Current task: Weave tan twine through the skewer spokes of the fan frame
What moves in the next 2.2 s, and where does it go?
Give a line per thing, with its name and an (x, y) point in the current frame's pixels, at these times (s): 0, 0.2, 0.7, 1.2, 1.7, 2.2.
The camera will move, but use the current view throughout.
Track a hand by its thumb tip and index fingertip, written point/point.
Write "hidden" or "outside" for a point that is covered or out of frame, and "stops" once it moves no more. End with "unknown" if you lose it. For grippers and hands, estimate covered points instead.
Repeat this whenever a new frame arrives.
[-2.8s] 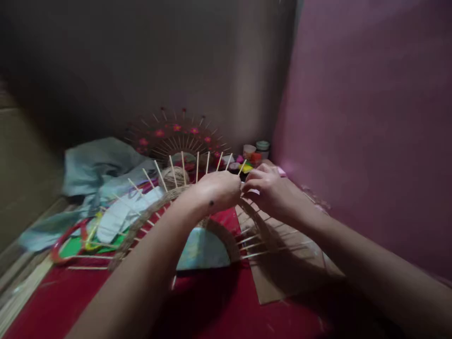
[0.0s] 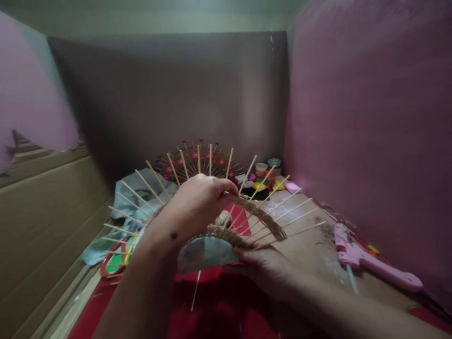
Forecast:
left hand: (234, 196)/(238, 198) (238, 192)/(238, 198) (239, 194)/(237, 200) (236, 196)/(230, 202) (235, 187)/(231, 192) (238, 194)/(234, 201)

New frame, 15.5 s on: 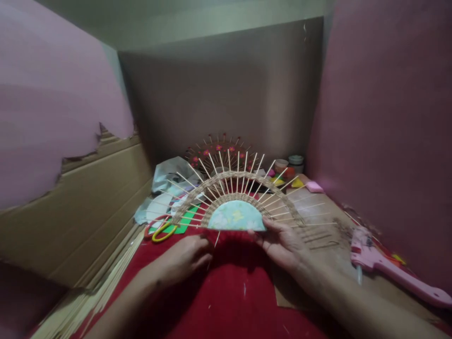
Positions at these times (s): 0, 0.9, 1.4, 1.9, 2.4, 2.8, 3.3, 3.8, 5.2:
skewer fan frame with woven twine and pale blue base: (236, 197) (258, 161) (263, 155) (267, 148) (242, 178) (234, 196) (229, 207) (227, 207) (225, 210)
left hand: (211, 254)/(211, 257) (236, 197)/(237, 195) unknown
right hand: (260, 220)/(256, 214) (285, 192)/(284, 182) (292, 188)/(293, 178) (295, 186)/(301, 179) (269, 205)/(273, 202) (257, 217)/(259, 214) (252, 225)/(245, 225) (249, 227)/(246, 237) (246, 232)/(245, 243)

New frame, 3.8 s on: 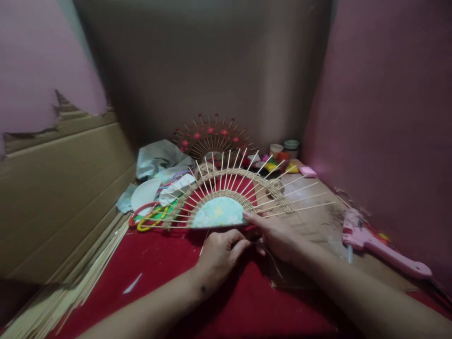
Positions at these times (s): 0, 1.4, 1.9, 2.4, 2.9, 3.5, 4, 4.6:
skewer fan frame with woven twine and pale blue base: (220, 193) (218, 196) (214, 191) (215, 203) (206, 216) (211, 216) stops
small tan twine ball: (276, 188) (276, 188) (276, 188) (276, 188) (276, 188) (290, 178) stops
left hand: (248, 241)/(247, 251) (240, 221)/(248, 237) (230, 220)/(230, 223) (231, 226)/(231, 225) (224, 249)/(225, 246) (229, 251)/(239, 255) (235, 213)/(236, 209) (212, 177)/(211, 163)
right hand: (244, 213)/(240, 223) (241, 218)/(239, 230) (294, 210)/(297, 207) outside/(448, 66) (273, 174)/(274, 168) (292, 184)/(285, 171) (268, 204)/(256, 202) (245, 253)/(232, 228)

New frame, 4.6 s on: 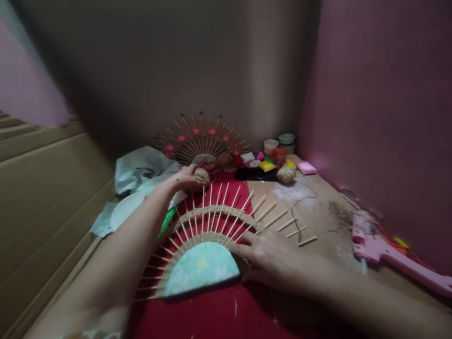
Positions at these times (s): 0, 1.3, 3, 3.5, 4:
skewer fan frame with woven twine and pale blue base: (202, 237) (197, 249) (200, 244) stops
pink hot glue gun: (380, 248) (380, 248) hidden (276, 206) hidden
left hand: (203, 184)/(201, 167) (253, 284)/(254, 269) (276, 261)/(275, 266) (276, 268)/(279, 266) (277, 269)/(279, 266)
right hand: (243, 277)/(226, 247) (259, 212)/(257, 219) unknown

